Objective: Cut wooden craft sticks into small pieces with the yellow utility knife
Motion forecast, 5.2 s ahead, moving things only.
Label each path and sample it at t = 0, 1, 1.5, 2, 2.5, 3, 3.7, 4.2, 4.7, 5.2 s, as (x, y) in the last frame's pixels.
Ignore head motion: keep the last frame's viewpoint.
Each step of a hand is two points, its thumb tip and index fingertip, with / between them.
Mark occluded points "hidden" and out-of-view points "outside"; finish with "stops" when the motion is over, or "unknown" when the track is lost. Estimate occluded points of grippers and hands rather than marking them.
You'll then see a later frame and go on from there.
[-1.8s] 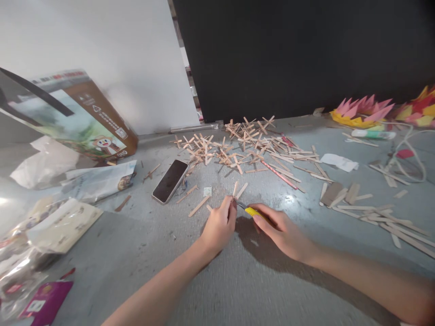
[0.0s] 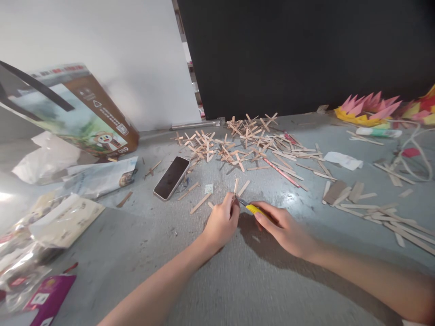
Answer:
left hand: (235, 205)/(238, 208) (236, 205)/(239, 207) (235, 205)/(239, 207) (236, 205)/(239, 207) (236, 205)/(239, 207) (236, 205)/(239, 207) (236, 206)/(238, 207) (237, 206)/(238, 208) (237, 206)/(238, 209) (236, 204)/(240, 198)

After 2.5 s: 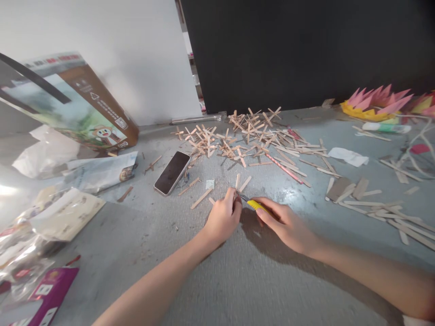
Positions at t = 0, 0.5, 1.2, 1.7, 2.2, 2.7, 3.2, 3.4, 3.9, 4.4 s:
left hand: (237, 201)/(240, 203) (237, 201)/(240, 203) (238, 201)/(239, 203) (238, 202)/(239, 204) (239, 201)/(239, 204) (237, 200)/(241, 194) (237, 199)/(238, 184) (237, 201)/(237, 186) stops

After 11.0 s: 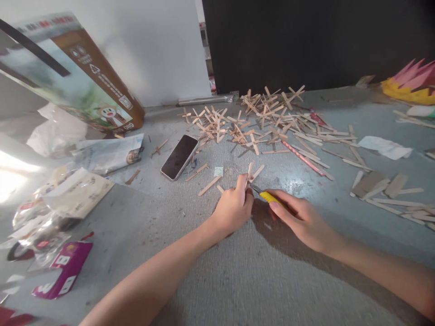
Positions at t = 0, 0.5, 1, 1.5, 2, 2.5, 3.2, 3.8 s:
yellow utility knife: (270, 198) (271, 199) (271, 199) (282, 200) (274, 194) (273, 193) (271, 197) (274, 194)
wooden craft stick: (249, 174) (250, 175) (249, 175) (232, 167) (244, 169) (246, 174) stops
left hand: (249, 191)/(251, 181) (247, 192)/(253, 179) (249, 192)/(254, 181) (242, 175)/(235, 177) (249, 179)/(245, 178) (251, 185)/(250, 178) (251, 187)/(251, 178) (251, 181)/(249, 178)
right hand: (270, 204)/(262, 203) (271, 204)/(262, 202) (272, 204)/(262, 203) (276, 202)/(268, 192) (276, 197)/(265, 185) (274, 198)/(261, 185) (275, 202)/(260, 185) (280, 196)/(264, 178)

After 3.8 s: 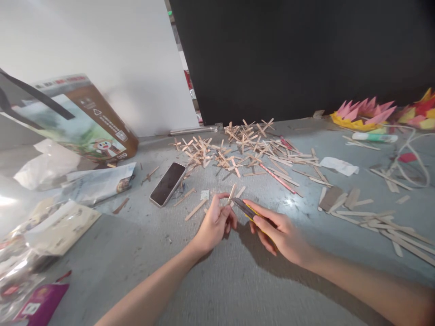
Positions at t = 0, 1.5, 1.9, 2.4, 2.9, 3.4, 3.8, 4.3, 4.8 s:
yellow utility knife: (252, 215) (251, 216) (251, 217) (252, 217) (252, 218) (251, 220) (248, 230) (245, 229) (249, 228)
right hand: (256, 217)/(244, 200) (255, 221)/(243, 205) (256, 223)/(242, 206) (256, 222)/(244, 206) (255, 224)/(244, 208) (252, 222)/(243, 208) (247, 225)/(239, 207) (244, 237)/(237, 208) (251, 227)/(242, 206)

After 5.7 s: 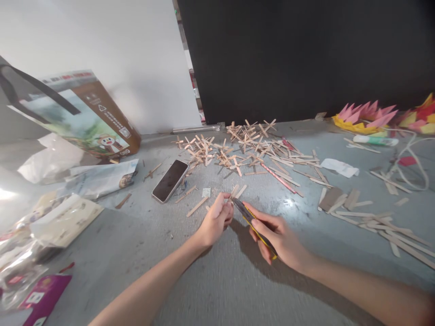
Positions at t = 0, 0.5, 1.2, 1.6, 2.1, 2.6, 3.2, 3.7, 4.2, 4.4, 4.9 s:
yellow utility knife: (253, 225) (257, 217) (262, 228) (258, 223) (257, 223) (255, 214) (253, 217) (262, 212) (265, 186) (259, 187) (265, 191)
wooden craft stick: (232, 195) (232, 194) (247, 205) (246, 206) (246, 207) (246, 205) (245, 205) (228, 197) (244, 204) (293, 263) (278, 245)
left hand: (234, 201)/(234, 205) (232, 199)/(235, 203) (250, 215)/(246, 216) (253, 220)/(248, 218) (252, 219)/(249, 219) (249, 223)/(245, 224) (250, 220)/(248, 223) (234, 202)/(233, 203) (247, 224)/(249, 210) (264, 266)/(280, 263) (262, 257)/(269, 256)
right hand: (253, 219)/(242, 205) (252, 219)/(240, 205) (254, 218)/(244, 211) (256, 215)/(244, 212) (255, 216)/(244, 214) (255, 215)/(246, 213) (254, 217)/(246, 214) (253, 209)/(252, 210) (262, 190)/(265, 188) (259, 191)/(258, 185) (228, 234)/(229, 222)

